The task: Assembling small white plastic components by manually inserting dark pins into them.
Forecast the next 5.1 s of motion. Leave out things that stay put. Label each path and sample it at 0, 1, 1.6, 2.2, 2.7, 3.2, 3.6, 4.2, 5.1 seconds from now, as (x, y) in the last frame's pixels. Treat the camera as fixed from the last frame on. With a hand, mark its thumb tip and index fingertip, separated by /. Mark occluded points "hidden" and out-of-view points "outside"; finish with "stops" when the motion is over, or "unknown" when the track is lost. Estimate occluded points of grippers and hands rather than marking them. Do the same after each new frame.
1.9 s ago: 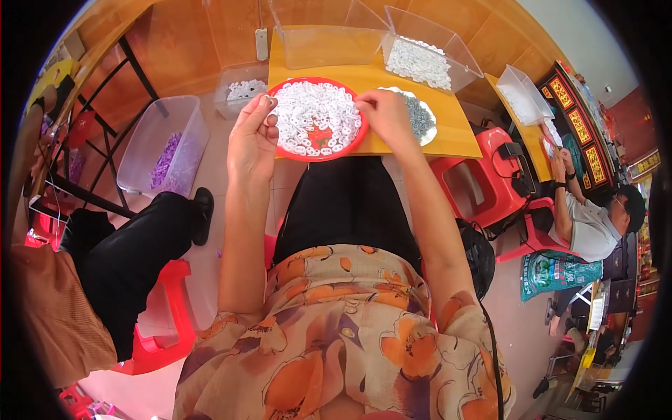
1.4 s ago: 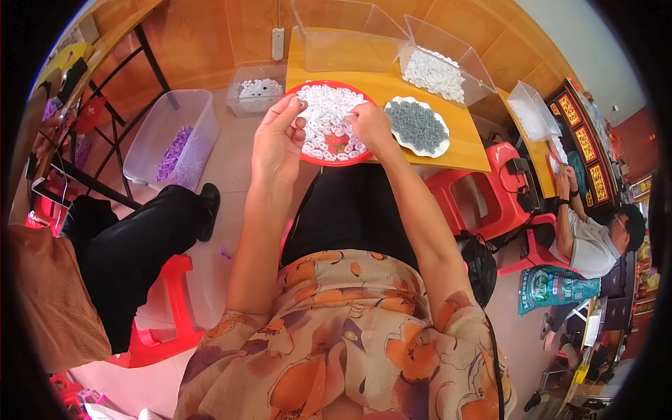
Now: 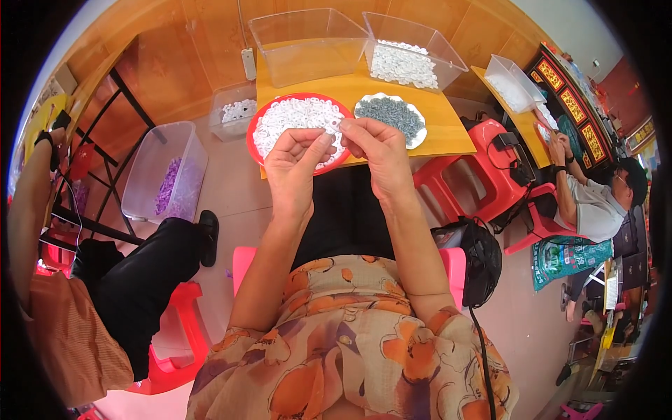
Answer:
small white plastic component: (336, 126) (336, 129) (330, 129) (339, 143) (342, 148) (334, 155) (339, 152) (372, 148) hidden
left hand: (324, 146)/(320, 140) (325, 147)/(320, 143) (322, 145)/(319, 143) (328, 150)/(324, 156) (345, 164)/(349, 143) (337, 170)/(348, 151) (338, 165)/(349, 150) (359, 171)/(359, 162) (372, 158)/(376, 159)
right hand: (348, 131)/(340, 135) (348, 134)/(340, 142) (337, 144)/(334, 140) (343, 148)/(340, 142) (354, 156)/(349, 159) (347, 163)/(340, 168) (352, 156)/(341, 164) (372, 156)/(370, 162) (379, 164)/(379, 161)

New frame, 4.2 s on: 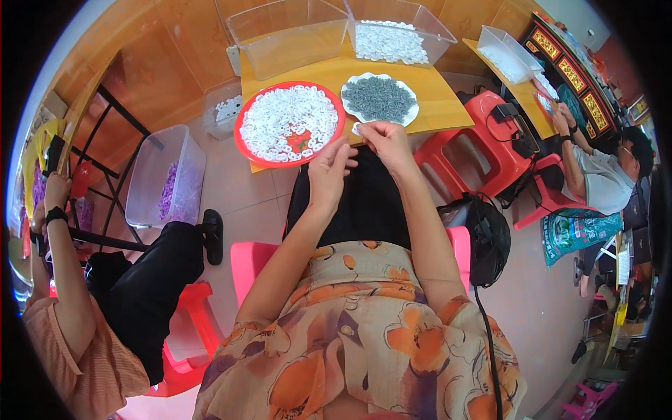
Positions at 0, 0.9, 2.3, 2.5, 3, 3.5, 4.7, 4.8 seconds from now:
left hand: (346, 154)/(346, 144) (361, 138)/(366, 139) (352, 150)/(362, 135) (349, 148)/(361, 134) (346, 147)/(360, 134) (350, 143)/(363, 131) (369, 194)/(366, 192) (368, 193)/(365, 191)
right hand: (358, 136)/(357, 143) (368, 144)/(368, 141) (365, 144)/(365, 156) (368, 143)/(364, 157) (373, 143)/(372, 168) (371, 143)/(367, 162) (247, 319)/(251, 312) (239, 341)/(246, 334)

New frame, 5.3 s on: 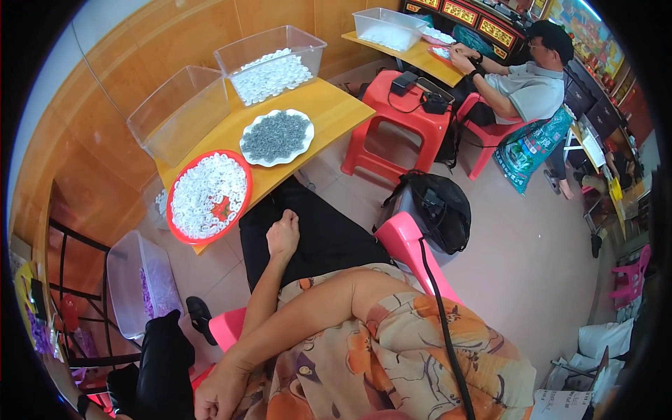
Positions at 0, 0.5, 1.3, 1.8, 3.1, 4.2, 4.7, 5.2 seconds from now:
left hand: (296, 226)/(293, 227) (295, 225)/(292, 226) (281, 230)/(279, 230) (280, 233)/(279, 233) (278, 243)/(276, 243) (272, 244)/(271, 239) (182, 207)/(184, 205) (202, 210)/(201, 210)
right hand: outside outside outside outside (205, 412)/(203, 409) (267, 214)/(268, 222) (267, 219)/(271, 229) (262, 223)/(267, 232)

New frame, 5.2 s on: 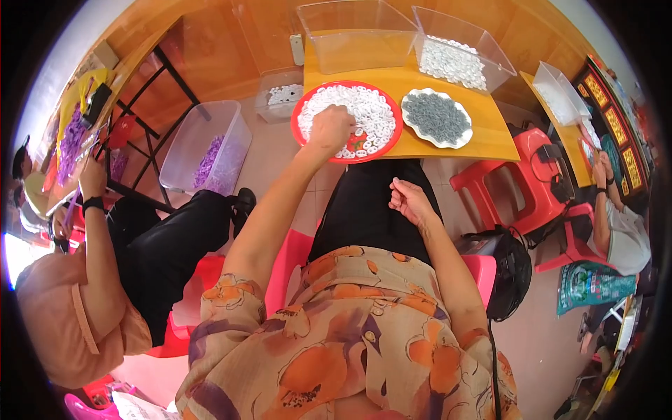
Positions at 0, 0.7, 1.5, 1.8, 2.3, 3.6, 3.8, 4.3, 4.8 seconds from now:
left hand: (348, 135)/(347, 135) (355, 145)/(353, 136) (360, 139)/(361, 132) (350, 137)/(354, 133) (370, 187)/(373, 169) (372, 187)/(375, 181) (373, 187)/(376, 183) (368, 182)/(372, 178) (366, 180)/(369, 176)
right hand: (393, 186)/(391, 196) (394, 187)/(390, 195) (394, 188)/(392, 195) (391, 189)/(390, 195) (372, 191)/(367, 181) (388, 162)/(387, 169) (377, 140)/(380, 139) (373, 133)/(374, 129) (440, 128)/(441, 126)

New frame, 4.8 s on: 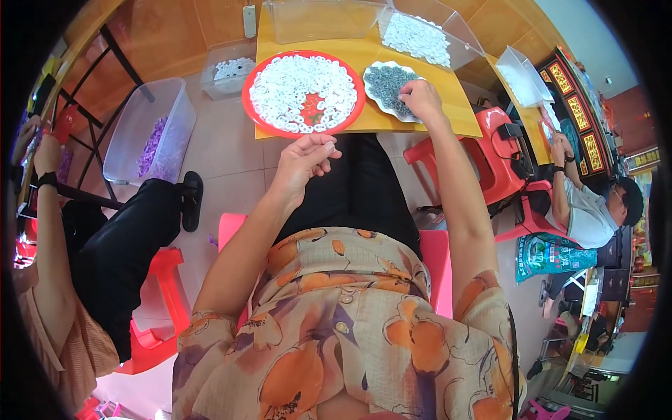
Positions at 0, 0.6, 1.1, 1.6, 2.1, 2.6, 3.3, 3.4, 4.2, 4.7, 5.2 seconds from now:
small white plastic component: (330, 146) (332, 147) (349, 132) (347, 138) (344, 143) (335, 141) (339, 143) (340, 143) (346, 156) (352, 151) (353, 150)
small dark gray pin: hidden (406, 81) (357, 114) hidden hidden hidden hidden hidden hidden hidden (354, 150)
left hand: (329, 153)/(331, 150) (331, 153)/(334, 151) (345, 135)/(347, 135) (343, 142)/(345, 141) (340, 142)/(343, 140) (332, 147)/(336, 146) (335, 148)/(338, 146) (335, 148)/(339, 147) (344, 159)/(347, 161) (343, 156)/(343, 148) (347, 158)/(348, 147)
right hand: (404, 101)/(405, 99) (406, 90)/(404, 88) (371, 122)/(367, 118) (356, 140)/(347, 133) (355, 139)/(349, 134) (358, 167)/(354, 164) (354, 182)/(355, 182) (360, 184)/(359, 182) (358, 165)/(357, 156) (358, 159)/(354, 157) (360, 158)/(355, 155)

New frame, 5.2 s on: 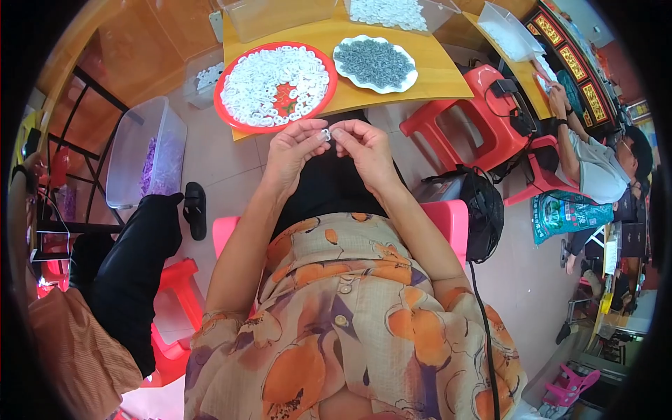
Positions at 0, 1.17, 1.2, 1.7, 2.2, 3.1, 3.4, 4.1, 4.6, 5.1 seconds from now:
small white plastic component: (327, 134) (326, 135) (326, 135) (324, 134) (324, 133) (330, 138) (320, 131) (276, 110) (280, 109) (295, 113)
small white plastic component: hidden hidden hidden hidden hidden hidden hidden hidden (289, 104) (301, 110)
left hand: (321, 143)/(322, 132) (323, 144)/(321, 130) (323, 144)/(321, 130) (322, 142)/(315, 126) (322, 143)/(323, 135) (328, 145)/(329, 139) (319, 140)/(320, 132) (273, 122)/(274, 114) (276, 120)/(278, 112) (285, 126)/(288, 118)
right hand: (335, 141)/(330, 139) (335, 141)/(330, 140) (335, 141)/(330, 140) (335, 140)/(330, 136) (334, 141)/(330, 140) (334, 145)/(331, 144) (333, 132)/(328, 134) (294, 101)/(297, 96) (289, 118)/(290, 117) (302, 123)/(298, 116)

